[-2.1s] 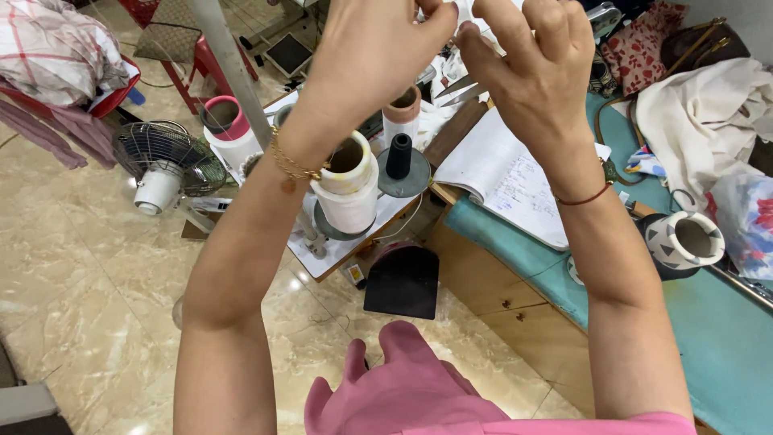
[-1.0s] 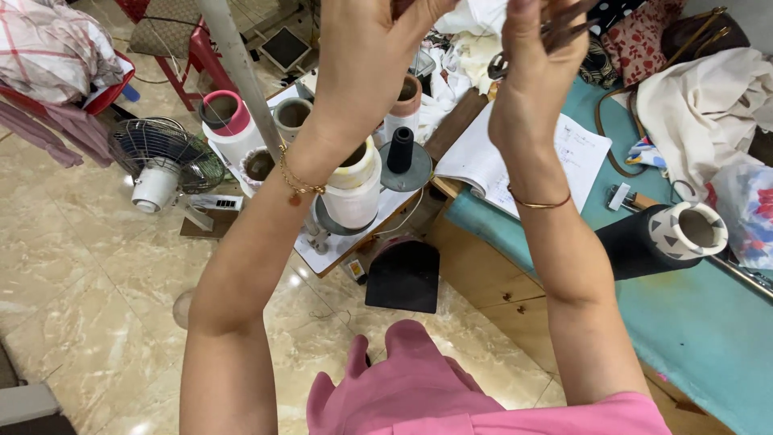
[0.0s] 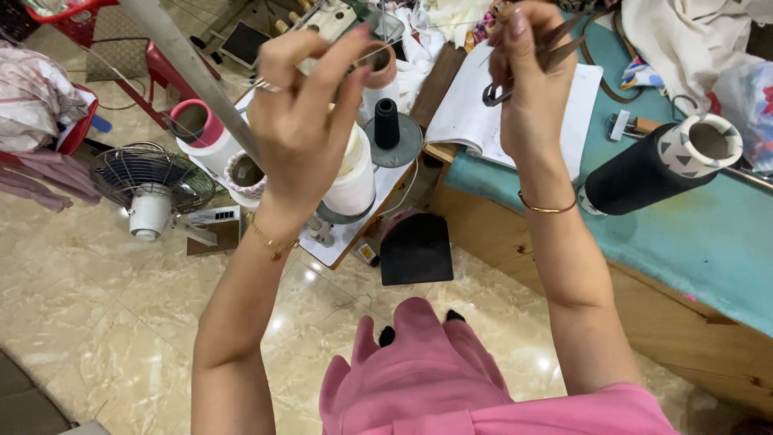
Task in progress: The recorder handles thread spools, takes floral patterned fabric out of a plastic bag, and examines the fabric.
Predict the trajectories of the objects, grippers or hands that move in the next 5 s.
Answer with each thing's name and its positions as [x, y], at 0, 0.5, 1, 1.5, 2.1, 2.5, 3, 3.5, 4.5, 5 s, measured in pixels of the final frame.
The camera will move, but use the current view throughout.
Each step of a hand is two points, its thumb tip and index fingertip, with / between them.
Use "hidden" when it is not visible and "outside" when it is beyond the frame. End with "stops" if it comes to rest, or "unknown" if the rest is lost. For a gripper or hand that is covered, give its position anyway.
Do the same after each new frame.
silver thread snips: [541, 60] [424, 93] hidden hidden hidden hidden [540, 34] [586, 99] [708, 267] [731, 277]
small black thread spool: [386, 123] [386, 123] [386, 123] [386, 123] [402, 135] [534, 52] [517, 55] hidden hidden hidden
large black thread cone with patterned top: [650, 172] [650, 172] [650, 172] [650, 172] [650, 172] [650, 172] [650, 172] [650, 172] [675, 165] [654, 38]
left hand: [368, 67]/[362, 35] [454, 150]/[450, 122] [404, 87]/[406, 78] [417, 93]/[417, 89] [425, 88]/[423, 82] [437, 80]/[437, 78] [425, 83]/[422, 83] [446, 98]/[443, 96] [644, 230]/[599, 166] [603, 95]/[548, 61]
right hand: [530, 17]/[518, 32] [402, 106]/[397, 78] [433, 133]/[423, 126] [410, 140]/[415, 144] [401, 144]/[403, 116] [525, 39]/[536, 43] [516, 41]/[534, 35] [521, 67]/[530, 70] [700, 279]/[706, 272] outside

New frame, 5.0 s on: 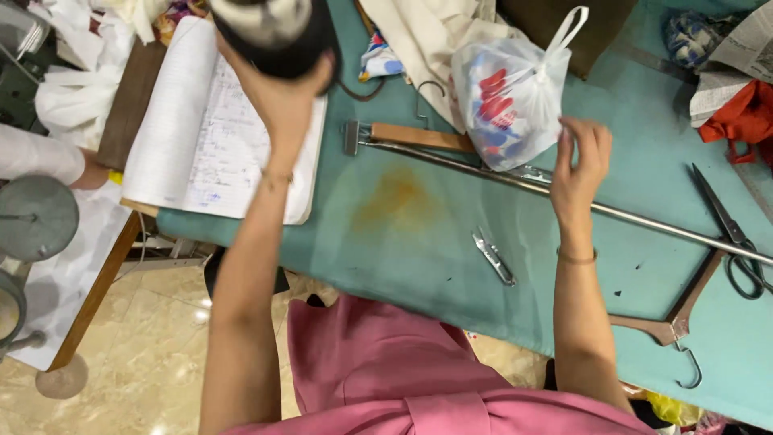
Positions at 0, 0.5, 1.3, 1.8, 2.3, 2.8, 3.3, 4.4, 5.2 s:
large black thread cone with patterned top: [275, 29] outside outside stops
left hand: [329, 65]/[232, 30] outside [374, 20]/outside [525, 88]/[526, 75] [517, 84]/[518, 73] [527, 78]/[534, 66] [509, 90]/[514, 81] [516, 90]/[525, 78] [516, 89]/[521, 79]
right hand: [563, 135]/[565, 124] [549, 67]/[553, 59] [541, 73]/[543, 70] [536, 86]/[541, 81] [531, 84]/[537, 69] [539, 76]/[545, 70] [529, 88]/[534, 80] [536, 88]/[531, 89] [536, 87]/[534, 87]

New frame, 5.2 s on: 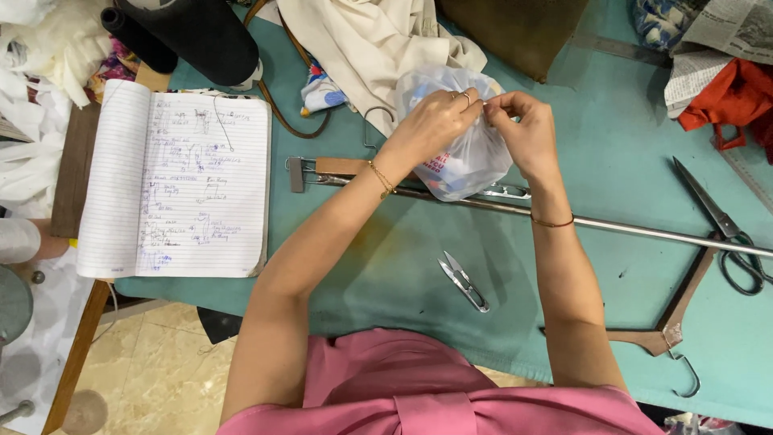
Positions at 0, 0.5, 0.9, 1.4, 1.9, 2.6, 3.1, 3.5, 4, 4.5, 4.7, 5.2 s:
white plastic bag with red logo: [455, 135] [454, 138] [454, 138] [451, 141] [458, 143] [467, 142] [440, 101] [443, 108] [446, 102] [452, 95] [458, 100] [476, 102]
white floral fabric: hidden hidden hidden hidden hidden hidden hidden hidden [453, 105] [471, 83] [474, 86] [517, 101]
left hand: [469, 114]/[473, 103] [472, 119]/[467, 109] [477, 115]/[476, 101] [480, 111]/[470, 111] [485, 113]/[477, 112] [466, 100]/[471, 79] [399, 94]/[391, 89] [415, 112]/[398, 92] [356, 105]/[352, 97] [392, 109]/[400, 103] [401, 103]/[411, 105] [421, 100]/[424, 105]
right hand: [491, 108]/[490, 107] [485, 110]/[490, 105] [492, 108]/[496, 104] [487, 104]/[491, 101] [497, 105]/[500, 101] [493, 133]/[516, 82] [539, 120]/[542, 100] [462, 129]/[468, 120] [448, 151]/[442, 119] [441, 130]/[441, 92] [437, 135]/[448, 92] [474, 118]/[473, 100]

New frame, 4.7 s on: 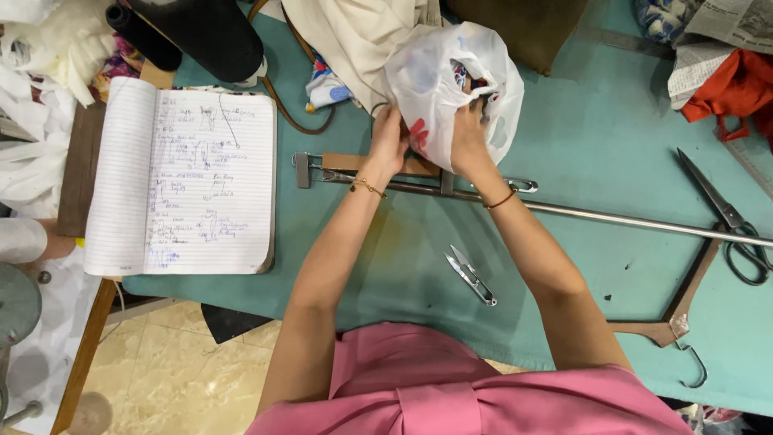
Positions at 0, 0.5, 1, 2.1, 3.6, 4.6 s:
white plastic bag with red logo: [453, 94] [471, 96] [518, 108] [379, 93] [293, 131] [383, 60]
white floral fabric: [469, 80] [513, 94] [564, 111] [597, 45] [163, 221] [227, 188]
left hand: [395, 98]/[406, 100] [416, 95]/[419, 100] [445, 96]/[447, 104] [330, 124]/[309, 118] [72, 214]/[139, 192] [196, 203]/[209, 196]
right hand: [432, 130]/[443, 86] [470, 112]/[468, 94] [554, 103]/[550, 82] [603, 76]/[621, 24] [192, 259]/[201, 248] [368, 95]/[360, 56]

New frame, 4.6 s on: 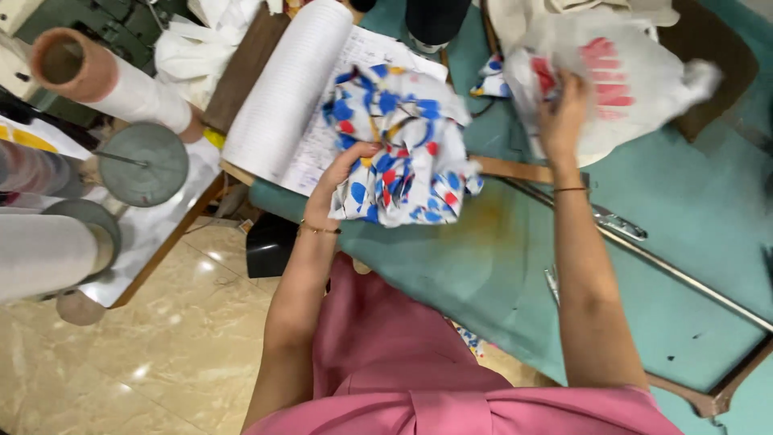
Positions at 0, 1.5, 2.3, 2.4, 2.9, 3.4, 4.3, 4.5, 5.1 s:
white plastic bag with red logo: [604, 85] [669, 111] stops
white floral fabric: [399, 145] [526, 142] [507, 116] [498, 112] [497, 117] [511, 115] [550, 109] [584, 145] [523, 149]
left hand: [367, 148]/[377, 146] [486, 112]/[487, 68] [381, 78]/[377, 61] [365, 66]/[364, 46] [425, 112]/[410, 106] [500, 106]/[505, 55] [538, 128]/[537, 116] [531, 110]/[533, 114] [477, 120]/[470, 95]
right hand: [543, 109]/[560, 71] [610, 177]/[594, 163] [506, 163]/[530, 126] [481, 163]/[509, 111] [472, 141]/[483, 116] [532, 86]/[531, 48] outside outside [642, 159]/[652, 152]

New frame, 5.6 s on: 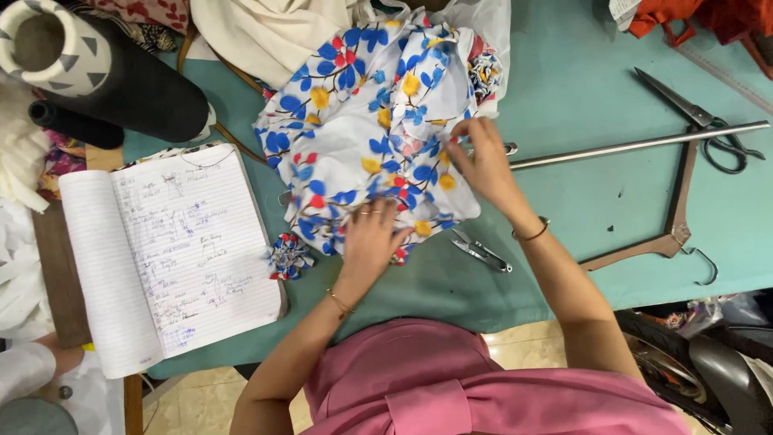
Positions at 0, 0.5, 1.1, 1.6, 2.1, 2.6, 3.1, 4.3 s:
silver thread snips: [481, 251] [481, 251] [481, 251] [554, 268] [562, 259] [575, 244] stops
white floral fabric: [368, 139] [381, 137] [412, 184] [408, 175] [422, 181] [424, 235] [408, 149] [408, 151]
left hand: [412, 236]/[397, 207] [378, 200]/[333, 154] [432, 136]/[448, 113] [480, 111]/[474, 102] [473, 106]/[462, 87] [291, 278]/[336, 262] [387, 95]/[366, 51] [367, 60]/[358, 57]
right hand: [449, 148]/[457, 135] [471, 194]/[474, 183] [544, 238]/[567, 226] [551, 285]/[560, 284] [544, 206]/[554, 205] [668, 290]/[656, 279] [488, 105]/[495, 84] [452, 120]/[462, 101]

